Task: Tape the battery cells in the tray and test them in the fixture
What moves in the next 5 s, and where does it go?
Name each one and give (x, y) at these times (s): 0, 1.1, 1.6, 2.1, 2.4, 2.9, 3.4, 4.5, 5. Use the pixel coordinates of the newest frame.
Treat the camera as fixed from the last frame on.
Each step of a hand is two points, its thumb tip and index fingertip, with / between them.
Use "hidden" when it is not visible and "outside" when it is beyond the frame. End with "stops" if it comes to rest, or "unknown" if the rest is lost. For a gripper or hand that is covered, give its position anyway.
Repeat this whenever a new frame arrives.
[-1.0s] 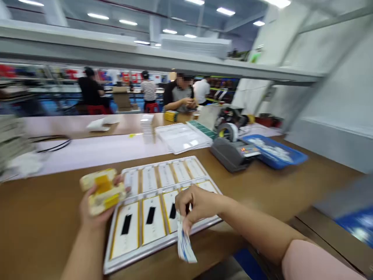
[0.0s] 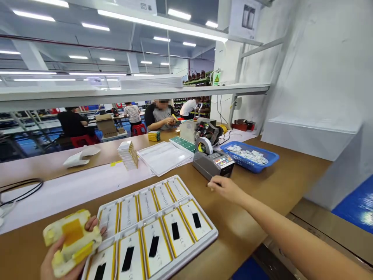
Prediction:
yellow plastic fixture: (72, 240) (85, 240) (85, 257) (89, 270) (85, 269) (89, 270) (84, 279) (34, 264) (62, 260)
thin black pry tool: hidden hidden hidden hidden (181, 188) hidden hidden (181, 195) (186, 224)
battery cell with black tape: (195, 219) (199, 220) (111, 224) (96, 239) (90, 239) (94, 242) hidden hidden hidden
plain white battery cell: (177, 188) (177, 188) (177, 188) (177, 188) (177, 188) (171, 187) (86, 248) hidden hidden
left hand: (74, 235)/(83, 214) (72, 236)/(92, 219) (69, 242)/(95, 227) (61, 245)/(93, 224) (49, 251)/(85, 225) (50, 253)/(87, 232) (48, 256)/(86, 229) (45, 252)/(39, 250) (81, 252)/(60, 254)
right hand: (209, 183)/(213, 189) (192, 210)/(198, 216) (103, 225)/(108, 226) (172, 183)/(174, 181) (183, 186)/(182, 185) (166, 186)/(169, 188) (85, 240)/(96, 236) (182, 194)/(184, 195) (188, 216)/(187, 218)

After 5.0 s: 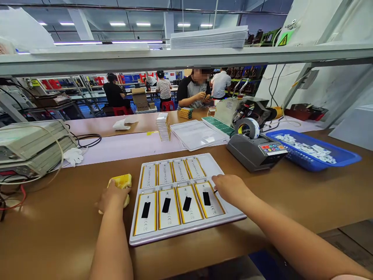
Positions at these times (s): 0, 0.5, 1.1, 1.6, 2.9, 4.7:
yellow plastic fixture: (121, 187) (113, 177) (140, 187) (133, 196) (136, 195) (115, 189)
thin black pry tool: (216, 191) (217, 192) hidden hidden hidden (209, 196)
battery cell with black tape: (209, 199) (209, 199) (171, 175) (133, 181) (132, 181) hidden
left hand: (132, 186)/(119, 183) (123, 177)/(109, 173) (126, 176)/(143, 171) (116, 178)/(136, 169) (113, 177)/(132, 171) (116, 186)/(108, 182)
right hand: (219, 185)/(218, 186) (215, 183)/(219, 189) (172, 174)/(178, 176) (179, 158)/(182, 157) (194, 160)/(199, 167) (210, 191)/(213, 195)

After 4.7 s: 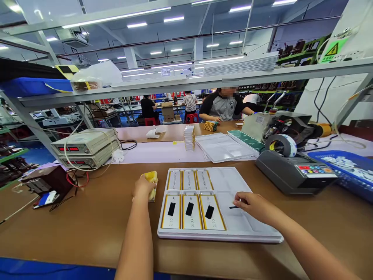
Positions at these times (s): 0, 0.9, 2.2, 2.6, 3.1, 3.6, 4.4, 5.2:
yellow plastic fixture: (150, 184) (167, 173) (169, 192) (168, 190) (166, 190) (166, 193) (151, 179) (152, 181)
thin black pry tool: (235, 207) (224, 206) (184, 172) (211, 176) hidden hidden (212, 198) (205, 203)
battery cell with black tape: (212, 212) (212, 212) (169, 179) (166, 177) (165, 178) hidden hidden hidden
plain white battery cell: (204, 180) (204, 180) (204, 180) (204, 180) (203, 179) (166, 179) hidden hidden
left hand: (151, 182)/(146, 177) (164, 171)/(165, 168) (156, 173)/(171, 169) (152, 172)/(166, 168) (151, 173)/(166, 169) (152, 173)/(166, 167) (154, 173)/(154, 170) unknown
right hand: (236, 201)/(238, 207) (215, 195)/(220, 201) (181, 169)/(188, 170) (213, 173)/(210, 172) (202, 174)/(207, 177) (164, 178)/(170, 179) (212, 189)/(213, 194) (209, 199)/(207, 200)

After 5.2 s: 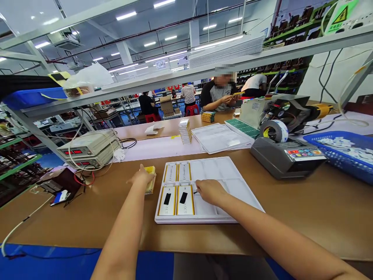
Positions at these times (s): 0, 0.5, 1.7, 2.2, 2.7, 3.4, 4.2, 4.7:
yellow plastic fixture: (147, 176) (149, 177) (159, 183) (161, 184) (158, 187) (135, 172) (146, 174) (166, 180)
thin black pry tool: (196, 192) hidden hidden hidden (169, 171) (191, 188) (189, 185) (194, 185)
battery cell with black tape: (185, 200) (184, 198) (160, 172) (161, 174) hidden hidden hidden hidden
plain white battery cell: (184, 172) (184, 172) (184, 172) (179, 157) (158, 174) hidden hidden (141, 183)
right hand: (199, 188)/(198, 189) (187, 189)/(187, 191) (191, 168)/(190, 167) (178, 158)/(179, 162) (169, 165)/(174, 168) (192, 184)/(195, 186) (189, 191)/(193, 180) (197, 188)/(195, 183)

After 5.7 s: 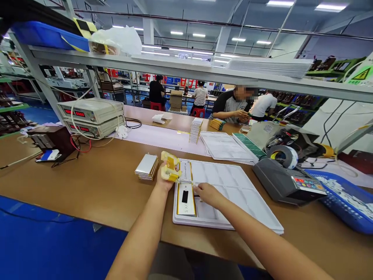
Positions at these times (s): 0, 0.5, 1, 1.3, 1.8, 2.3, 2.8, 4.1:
yellow plastic fixture: (170, 167) (172, 170) (172, 180) (170, 181) (171, 181) (173, 182) (168, 178) (154, 152)
thin black pry tool: (196, 195) (194, 184) (192, 174) (191, 170) (198, 172) (206, 174) (213, 176) (213, 173)
battery cell with black tape: (186, 199) (183, 159) (169, 169) (168, 170) (168, 170) hidden hidden hidden
plain white battery cell: (186, 171) (186, 171) (186, 171) (186, 171) (180, 170) (165, 167) (171, 170) hidden
left hand: (166, 161)/(173, 161) (166, 163)/(174, 158) (158, 160)/(172, 160) (156, 160)/(169, 161) (157, 161)/(170, 161) (156, 162)/(170, 158) (171, 170)/(176, 162) (166, 155)/(159, 148)
right hand: (192, 189)/(195, 196) (188, 159)/(185, 162) unknown

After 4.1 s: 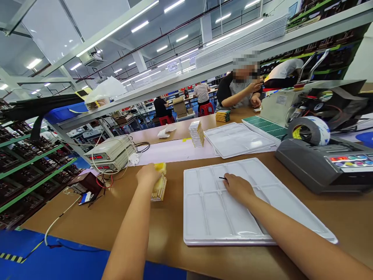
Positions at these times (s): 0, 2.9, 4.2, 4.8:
yellow plastic fixture: (159, 173) (201, 167) (201, 167) (202, 182)
plain white battery cell: hidden (174, 143) (186, 133) (186, 133)
left hand: (166, 174)/(159, 170) (182, 153)/(168, 150) (184, 153)/(181, 150) (206, 184)/(196, 172)

